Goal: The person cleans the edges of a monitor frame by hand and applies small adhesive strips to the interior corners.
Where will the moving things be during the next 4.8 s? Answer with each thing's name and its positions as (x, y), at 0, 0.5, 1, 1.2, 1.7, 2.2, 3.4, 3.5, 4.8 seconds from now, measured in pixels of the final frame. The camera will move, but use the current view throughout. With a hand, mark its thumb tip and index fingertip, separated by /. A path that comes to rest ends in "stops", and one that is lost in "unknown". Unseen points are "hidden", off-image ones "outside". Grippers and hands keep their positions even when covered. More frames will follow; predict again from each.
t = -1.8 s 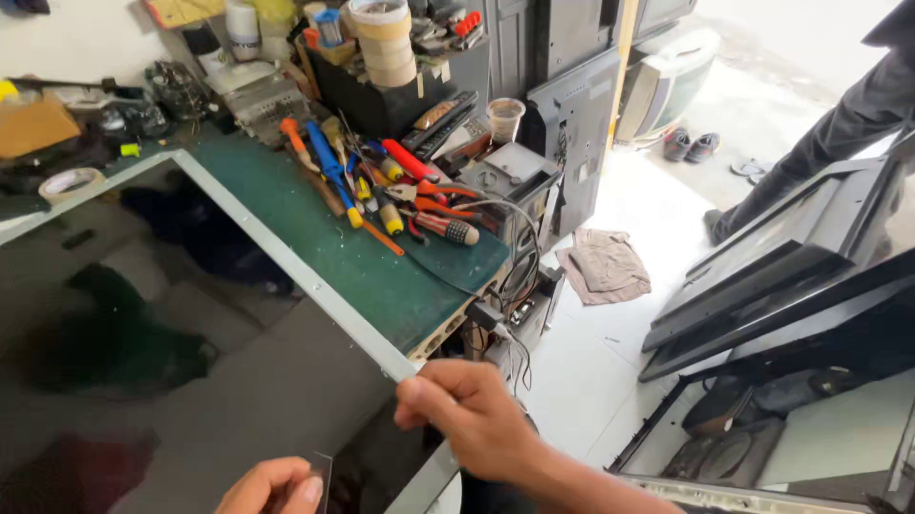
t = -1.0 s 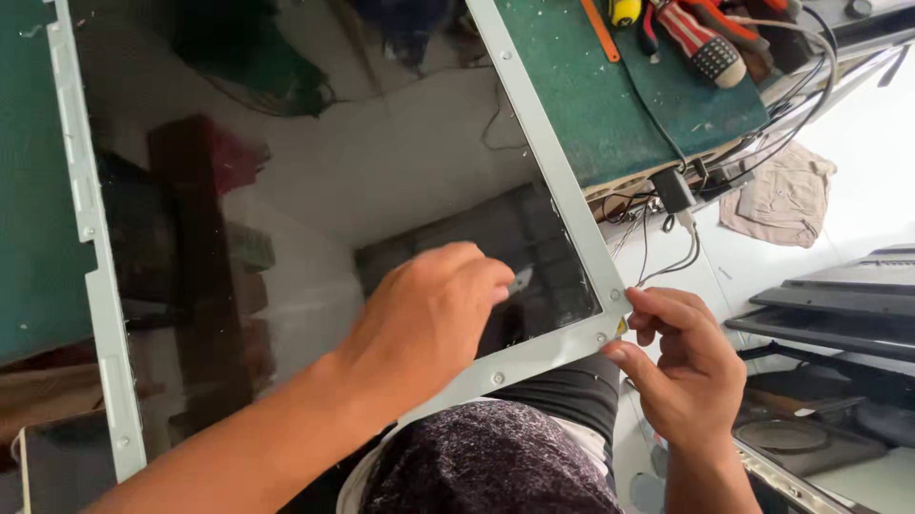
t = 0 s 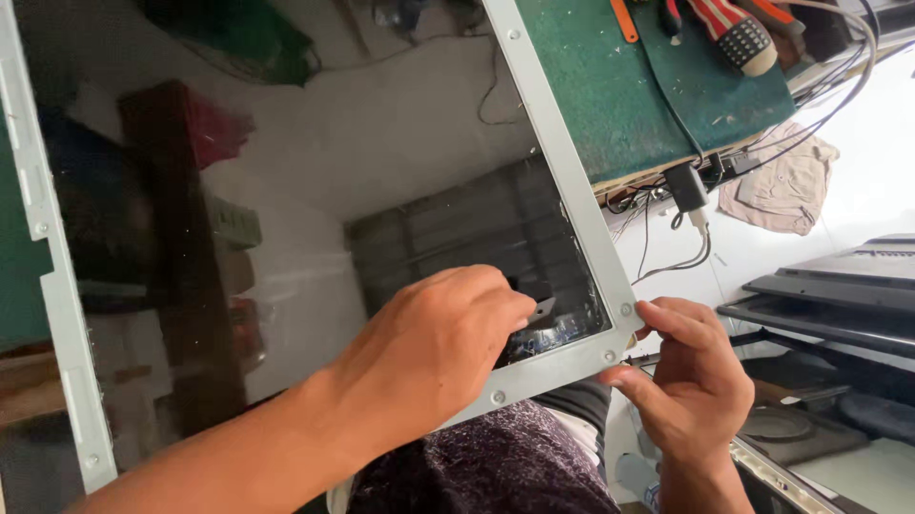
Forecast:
small metal cutter blade: (539, 310) (550, 333) (544, 324) (512, 274) (518, 279) (533, 293) (507, 334) (509, 333) (529, 323)
left hand: (505, 338)/(510, 351) (501, 343)/(498, 361) (494, 341)/(503, 360) (502, 312)/(480, 333) (496, 323)/(472, 346) (513, 323)/(482, 351) (475, 360)/(442, 389) (466, 349)/(441, 375) (483, 346)/(468, 374)

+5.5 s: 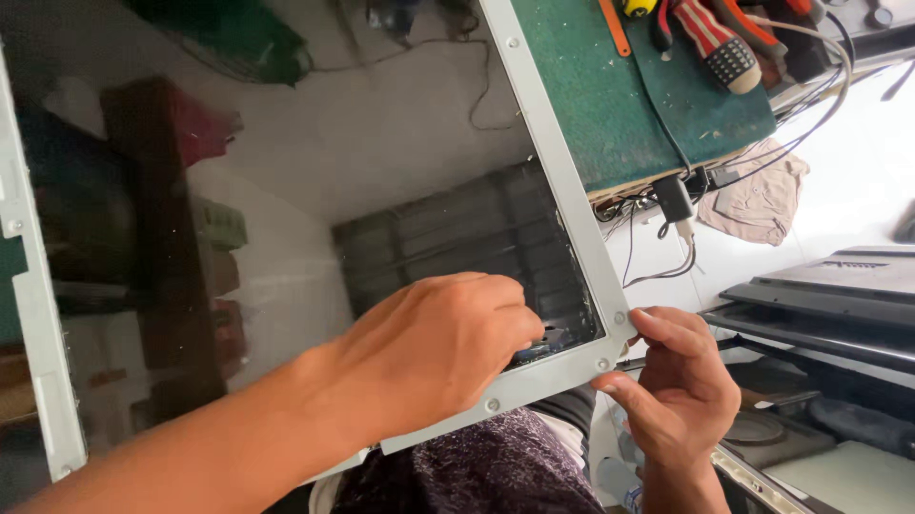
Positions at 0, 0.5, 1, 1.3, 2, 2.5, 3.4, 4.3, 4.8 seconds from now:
LCD panel with silver metal frame: (286, 171) (285, 169) (283, 169) (223, 240) stops
small metal cutter blade: (539, 341) (550, 336) (552, 340) (485, 309) (370, 365) (474, 372) (705, 192) (488, 390) (442, 404)
left hand: (488, 347)/(487, 370) (498, 343)/(513, 358) (474, 349)/(483, 364) (481, 313)/(480, 310) (351, 377)/(346, 364) (465, 394)/(443, 391) (417, 456)/(449, 415) (414, 448)/(420, 411) (404, 435)/(392, 410)
right hand: (604, 393)/(647, 325) (603, 392)/(646, 325) (603, 391)/(646, 323) (637, 392)/(675, 314) (558, 452)/(563, 357) (466, 450)/(494, 436) (692, 224)/(695, 214) (508, 415)/(499, 401) (465, 416)/(460, 410)

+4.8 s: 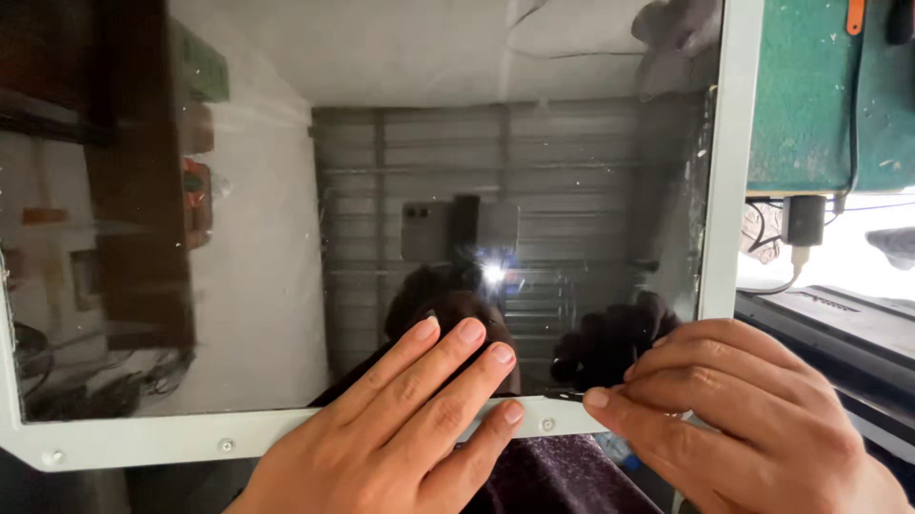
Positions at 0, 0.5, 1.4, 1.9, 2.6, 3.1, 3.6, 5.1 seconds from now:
small metal cutter blade: (572, 395) (549, 400) (591, 399) (631, 399) (678, 391) (601, 348) (597, 380) (569, 379)
left hand: (523, 422)/(519, 391) (500, 432)/(508, 407) (485, 431)/(504, 402) (486, 426)/(504, 399) (479, 423)/(507, 392) (481, 437)/(508, 401) stops
right hand: (604, 419)/(598, 411) (593, 420)/(575, 412) (658, 481)/(615, 412) (703, 482)/(654, 412) (762, 471)/(702, 403) (684, 370)/(626, 350) (650, 369)/(602, 382) (626, 368)/(589, 386)

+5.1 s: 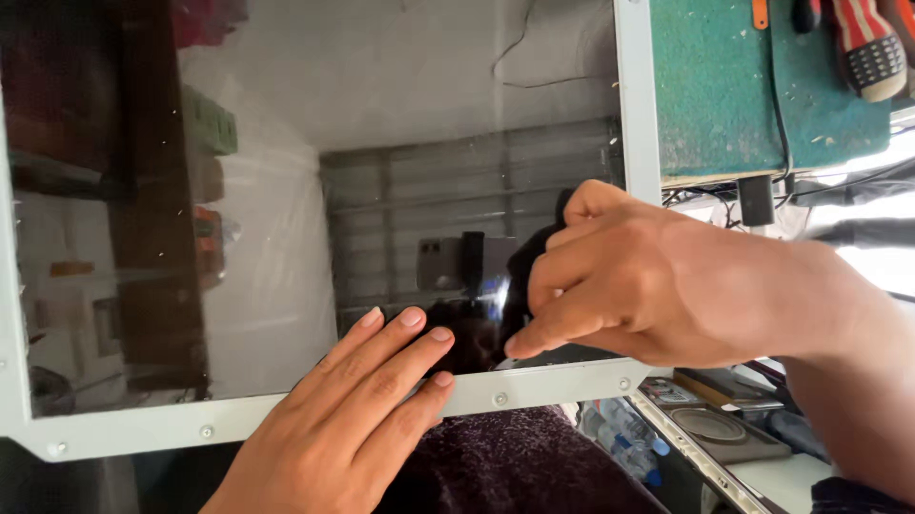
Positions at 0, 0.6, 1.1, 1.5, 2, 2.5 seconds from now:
small metal cutter blade: (505, 363) (565, 359) (545, 342) (630, 340) (714, 347) (726, 355)
left hand: (430, 420)/(452, 388) (427, 417)/(451, 388) (451, 424)/(447, 390) (518, 450)/(540, 368) (542, 368)/(557, 367) (550, 346)/(551, 370)
right hand: (557, 349)/(520, 367) (604, 342)/(570, 367) (600, 344)/(563, 362) (704, 337)/(649, 336) (756, 362)/(736, 349) (768, 376)/(748, 355)

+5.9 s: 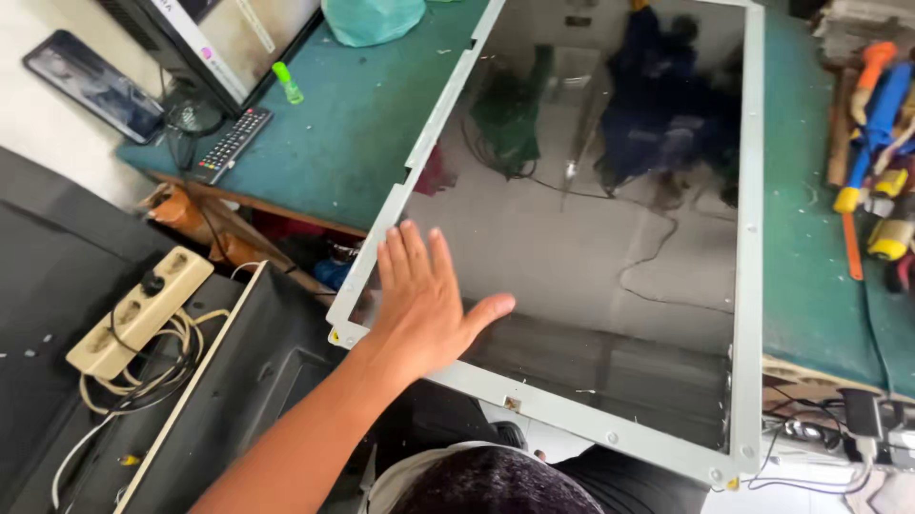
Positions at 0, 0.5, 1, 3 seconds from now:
LCD panel with silver metal frame: (593, 193) (593, 193) (593, 193) (569, 189)
small metal cutter blade: hidden outside outside (538, 214)
left hand: (509, 306)/(433, 236) (500, 228)/(434, 177) outside/(689, 509) (432, 461)/(460, 418)

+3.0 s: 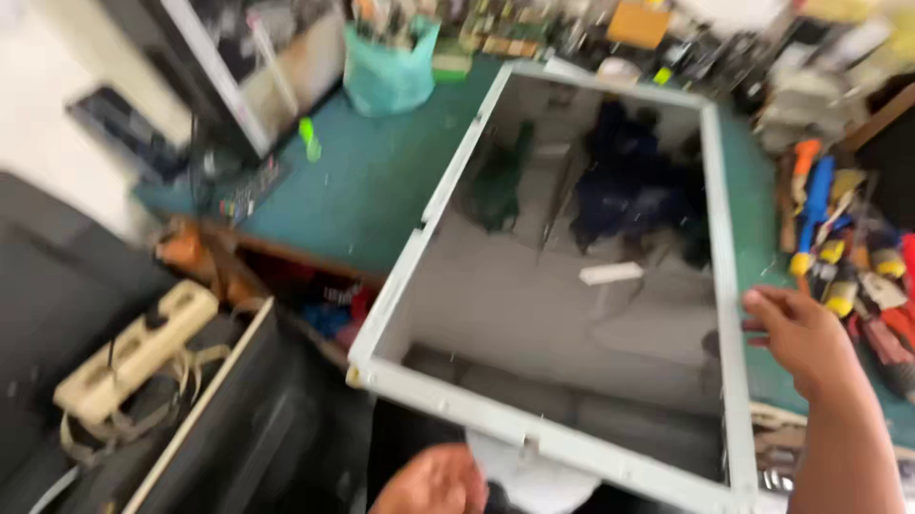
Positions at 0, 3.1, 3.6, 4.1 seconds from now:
LCD panel with silver metal frame: (579, 243) (507, 230) (583, 256) (578, 249)
left hand: (456, 501)/(475, 461) (193, 326)/(177, 284) (325, 151)/(349, 182) (357, 154)/(372, 174)
right hand: (750, 305)/(748, 304) (748, 113)/(755, 146) unknown

